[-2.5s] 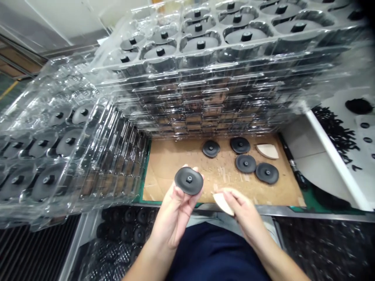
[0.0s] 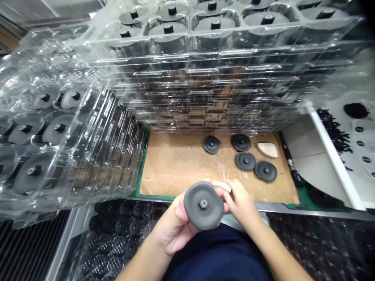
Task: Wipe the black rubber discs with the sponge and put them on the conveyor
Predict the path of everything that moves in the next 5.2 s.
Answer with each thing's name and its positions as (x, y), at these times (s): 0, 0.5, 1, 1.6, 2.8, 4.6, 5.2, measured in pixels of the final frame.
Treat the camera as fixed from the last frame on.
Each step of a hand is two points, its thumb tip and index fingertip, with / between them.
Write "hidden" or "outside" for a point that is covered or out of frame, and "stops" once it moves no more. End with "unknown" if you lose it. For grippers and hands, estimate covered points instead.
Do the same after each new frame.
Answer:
black rubber disc: (203, 205) (208, 224) (206, 210) (203, 197) (205, 206) (205, 248) outside
cream wedge-shaped sponge: (222, 187) (217, 208) (233, 199) (248, 190) (200, 176) hidden (224, 211)
left hand: (187, 211)/(207, 184) (202, 230)/(222, 211) unknown
right hand: (224, 188)/(218, 183) (223, 212)/(200, 220) (226, 216)/(204, 211) (247, 190)/(242, 173) (213, 178)/(198, 175) (203, 222)/(181, 223) (221, 211)/(219, 201)

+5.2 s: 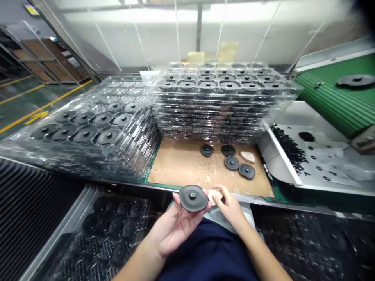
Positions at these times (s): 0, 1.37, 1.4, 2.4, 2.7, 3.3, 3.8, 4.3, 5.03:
black rubber disc: (193, 197) (195, 161) (194, 165) (186, 158) (185, 155) (192, 161) (189, 157) (188, 155) (188, 162)
cream wedge-shaped sponge: (214, 196) (205, 155) (197, 151) (189, 158) (202, 173) (187, 146) (189, 157) (193, 152) (187, 146)
left hand: (179, 191)/(199, 188) (192, 161)/(191, 157) (194, 160)/(192, 156) (187, 156)/(185, 152) (183, 152)/(181, 150) (194, 157)/(194, 155) (191, 159)/(189, 150) (191, 157)/(185, 148) (190, 157)/(187, 151)
right hand: (212, 194)/(211, 189) (208, 159)/(202, 153) (206, 156)/(199, 149) (196, 157)/(190, 155) (202, 171)/(198, 169) (192, 149)/(185, 149) (195, 156)/(187, 153) (198, 155)/(192, 150) (196, 147)/(190, 143)

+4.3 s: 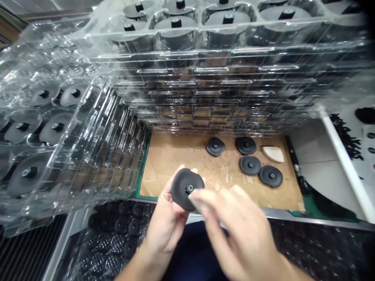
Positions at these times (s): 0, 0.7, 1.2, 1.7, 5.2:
black rubber disc: (187, 189) (189, 197) (192, 199) hidden hidden
cream wedge-shaped sponge: (197, 201) (185, 185) (211, 208) (166, 214) (197, 176)
left hand: (194, 198)/(182, 169) (192, 193)/(186, 167) (197, 210)/(193, 177) unknown
right hand: (208, 206)/(194, 194) (202, 189)/(190, 178) (213, 207)/(199, 202) (192, 205)/(167, 207) unknown

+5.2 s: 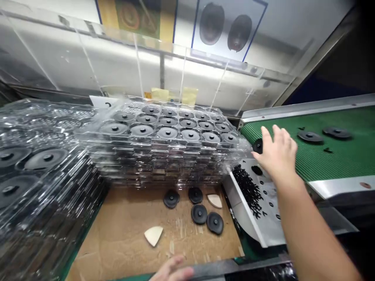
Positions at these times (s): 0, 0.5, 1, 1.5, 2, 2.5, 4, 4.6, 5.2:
black rubber disc: (260, 146) (226, 195) (168, 279) (153, 266) (120, 251) (117, 253) hidden (137, 242) (141, 247)
cream wedge-shaped sponge: (154, 235) (154, 235) (154, 235) (154, 235) (153, 237) (144, 229) hidden (167, 247) (165, 240)

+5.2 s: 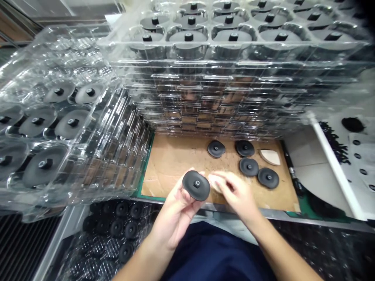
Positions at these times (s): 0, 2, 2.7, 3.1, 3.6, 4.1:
black rubber disc: (196, 185) (219, 217) (210, 204) (206, 204) (199, 188) (201, 198)
cream wedge-shaped sponge: (216, 182) hidden (226, 187) (226, 200) (223, 185) (206, 183)
left hand: (190, 189)/(194, 171) (224, 210)/(222, 189) (201, 209)/(214, 186) (202, 214)/(204, 181) (192, 190)/(197, 174) (198, 190)/(198, 171)
right hand: (216, 181)/(210, 177) (234, 199)/(210, 201) (229, 186)/(223, 181) (232, 202)/(213, 196) (220, 182)/(213, 180) (223, 186)/(211, 173)

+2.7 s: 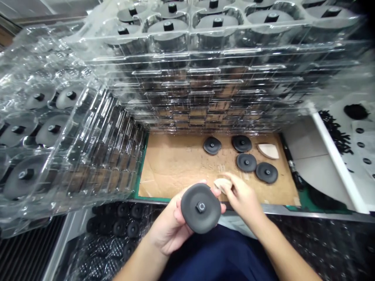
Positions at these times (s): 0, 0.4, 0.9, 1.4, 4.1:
black rubber disc: (200, 208) (197, 207) (191, 189) (193, 199) (196, 210)
cream wedge-shaped sponge: (223, 185) (215, 202) (217, 184) (194, 186) hidden
left hand: (189, 214)/(206, 187) (190, 219)/(197, 181) (182, 193)/(190, 175) (189, 192)/(192, 171) (188, 224)/(193, 178)
right hand: (225, 184)/(220, 178) (223, 205)/(202, 199) (214, 182)/(207, 179) (213, 189)/(200, 175) (212, 190)/(188, 182)

